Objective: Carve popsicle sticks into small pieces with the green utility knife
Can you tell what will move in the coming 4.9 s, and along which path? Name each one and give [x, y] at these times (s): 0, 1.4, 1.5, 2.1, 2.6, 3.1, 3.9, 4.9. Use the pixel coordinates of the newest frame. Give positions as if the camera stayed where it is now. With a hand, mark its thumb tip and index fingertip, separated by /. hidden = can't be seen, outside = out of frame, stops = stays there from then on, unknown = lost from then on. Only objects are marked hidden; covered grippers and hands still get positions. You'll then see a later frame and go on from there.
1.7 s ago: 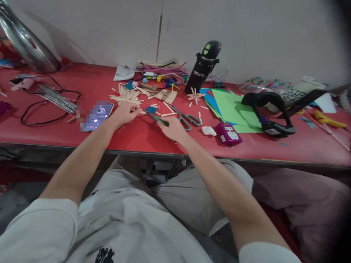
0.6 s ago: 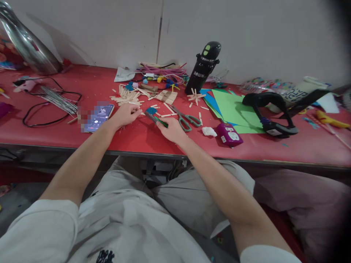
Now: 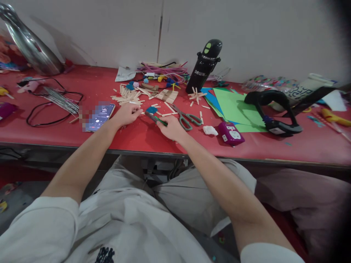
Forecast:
notched wooden popsicle stick: [143, 113] [144, 127] [145, 129] [147, 135] stops
left hand: [142, 112]/[136, 117] [140, 125]/[138, 133] [140, 127]/[138, 134] [141, 135]/[139, 145] [142, 137]/[139, 144] [141, 135]/[138, 143] [140, 134]/[137, 139] [142, 137]/[138, 142]
right hand: [158, 123]/[157, 128] [146, 129]/[146, 129] [145, 131]/[146, 129] [143, 137]/[145, 136] [143, 137]/[145, 136] [143, 137]/[144, 135] [142, 137]/[142, 132] [143, 137]/[145, 138]

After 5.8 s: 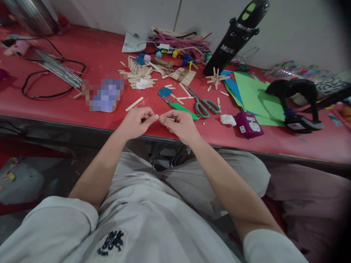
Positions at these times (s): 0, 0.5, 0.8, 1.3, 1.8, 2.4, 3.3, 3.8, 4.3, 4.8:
left hand: [158, 117]/[154, 123] [157, 115]/[153, 122] [156, 115]/[153, 122] [156, 115]/[152, 123] [159, 118]/[154, 124] [157, 113]/[149, 127] [158, 117]/[163, 116] stops
right hand: [160, 119]/[161, 120] [162, 116]/[161, 119] [163, 116]/[161, 120] [163, 116]/[160, 120] [164, 114]/[163, 116] [161, 113]/[162, 106] [164, 113]/[160, 108] [163, 114]/[160, 110] [167, 115]/[161, 111] [165, 114]/[163, 114]

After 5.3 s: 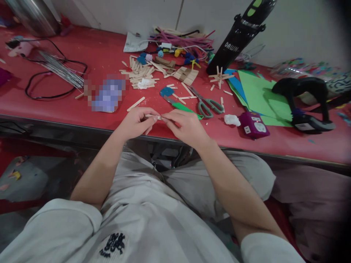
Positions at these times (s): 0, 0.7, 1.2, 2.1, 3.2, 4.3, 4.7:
notched wooden popsicle stick: [157, 118] [158, 112] [157, 114] [157, 113] [157, 113] [165, 109] [169, 110]
left hand: [159, 119]/[161, 122] [159, 114]/[157, 123] [160, 116]/[157, 115] [160, 118]/[155, 120] [160, 118]/[156, 119] [163, 123]/[164, 113] [163, 118]/[161, 121]
right hand: [166, 120]/[160, 121] [163, 121]/[158, 113] [161, 121]/[155, 112] [160, 123]/[158, 126] [160, 121]/[157, 123] [165, 115]/[162, 115] [166, 113]/[166, 113]

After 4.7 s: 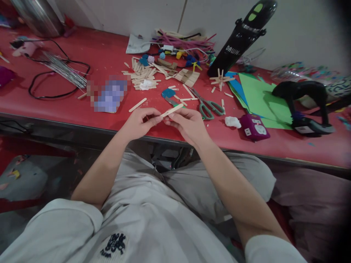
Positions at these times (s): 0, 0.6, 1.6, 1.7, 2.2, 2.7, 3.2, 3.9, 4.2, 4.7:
notched wooden popsicle stick: [171, 111] [170, 117] [170, 123] [170, 123] [171, 120] [169, 120] [167, 132] [166, 125] [168, 117] [168, 121]
left hand: [165, 119]/[163, 122] [163, 122]/[159, 126] [163, 125]/[158, 128] [162, 125]/[159, 128] [163, 123]/[157, 127] [160, 124]/[156, 128] [158, 131]/[154, 133] [163, 128]/[156, 131] [163, 121]/[160, 126] [161, 121]/[156, 123]
right hand: [168, 114]/[168, 114] [166, 121]/[165, 120] [164, 125]/[166, 126] [163, 125]/[166, 126] [163, 123]/[165, 124] [163, 125]/[160, 122] [160, 132]/[162, 132] [161, 129]/[162, 129] [162, 122]/[164, 125] [162, 123]/[164, 123]

